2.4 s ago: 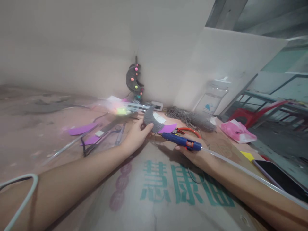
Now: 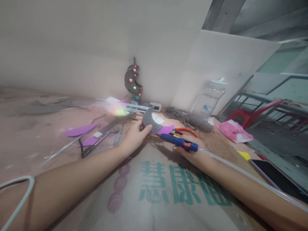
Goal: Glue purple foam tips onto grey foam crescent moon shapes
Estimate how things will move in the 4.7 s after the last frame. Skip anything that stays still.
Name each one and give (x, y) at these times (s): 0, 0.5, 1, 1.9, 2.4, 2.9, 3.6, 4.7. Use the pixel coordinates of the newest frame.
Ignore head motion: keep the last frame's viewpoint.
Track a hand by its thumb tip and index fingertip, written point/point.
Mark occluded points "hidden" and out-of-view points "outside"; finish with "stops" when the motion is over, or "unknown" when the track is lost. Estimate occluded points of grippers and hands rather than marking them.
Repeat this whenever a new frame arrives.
blue hot glue gun: (179, 141) (180, 141) (182, 139) (183, 136) (184, 135) (185, 134) (177, 107) (173, 112)
grey and purple foam crescent: (154, 126) (154, 126) (153, 125) (153, 125) (153, 125) (153, 125) (157, 127) (151, 121)

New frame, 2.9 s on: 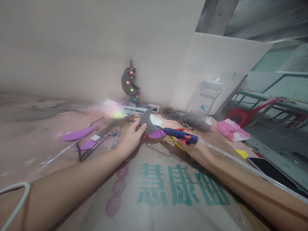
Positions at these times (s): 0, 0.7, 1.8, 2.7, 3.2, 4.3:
blue hot glue gun: (180, 135) (173, 109) (165, 115) stops
grey and purple foam crescent: (150, 126) (154, 128) (148, 122) (151, 124) (152, 125) (156, 130)
left hand: (149, 124)/(149, 127) (153, 128)/(152, 127) (149, 125)/(148, 126) (152, 128)/(151, 129) (152, 129)/(151, 130) (154, 139)/(154, 135)
right hand: (175, 137)/(175, 135) (172, 113)/(171, 115) (171, 119)/(168, 122) (158, 139)/(162, 138) (157, 140)/(158, 146) (158, 148)/(157, 147)

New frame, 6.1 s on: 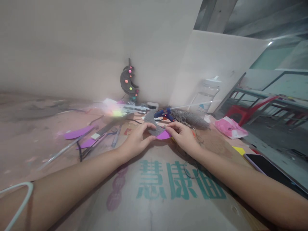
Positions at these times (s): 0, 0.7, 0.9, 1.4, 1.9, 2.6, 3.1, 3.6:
left hand: (155, 136)/(155, 129) (149, 126)/(153, 126) (147, 124)/(145, 122) (148, 126)/(148, 125) (150, 133)/(154, 127) (150, 123)/(149, 128) (155, 127)/(154, 134) (154, 127)/(154, 130)

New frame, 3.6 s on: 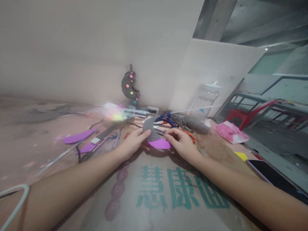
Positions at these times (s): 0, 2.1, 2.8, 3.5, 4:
grey and purple foam crescent: (153, 135) hidden (155, 139) (164, 130) (162, 131)
right hand: (166, 135)/(165, 138) (234, 130)/(220, 123) (165, 139)/(160, 138) (167, 136)/(166, 140) (166, 136)/(166, 141)

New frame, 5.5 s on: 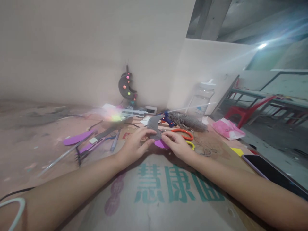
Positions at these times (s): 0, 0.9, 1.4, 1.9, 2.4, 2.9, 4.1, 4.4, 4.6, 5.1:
left hand: (154, 140)/(156, 134) (149, 134)/(152, 134) (153, 138)/(153, 134) (148, 133)/(152, 134) (152, 134)/(152, 138) (150, 133)/(151, 139) (139, 132)/(141, 137) unknown

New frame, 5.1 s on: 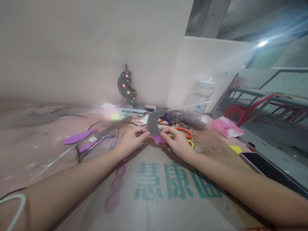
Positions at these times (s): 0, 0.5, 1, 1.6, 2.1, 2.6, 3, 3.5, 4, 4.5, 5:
grey and purple foam crescent: (154, 128) (150, 128) (151, 131) (160, 158) (160, 158) (160, 158) (160, 158) (160, 157) (160, 154) (159, 144) (149, 126)
left hand: (150, 133)/(150, 137) (148, 130)/(147, 135) (146, 130)/(146, 131) (148, 147)/(141, 153) unknown
right hand: (162, 134)/(161, 136) (165, 128)/(162, 131) (190, 122)/(187, 122) (173, 140)/(171, 140) unknown

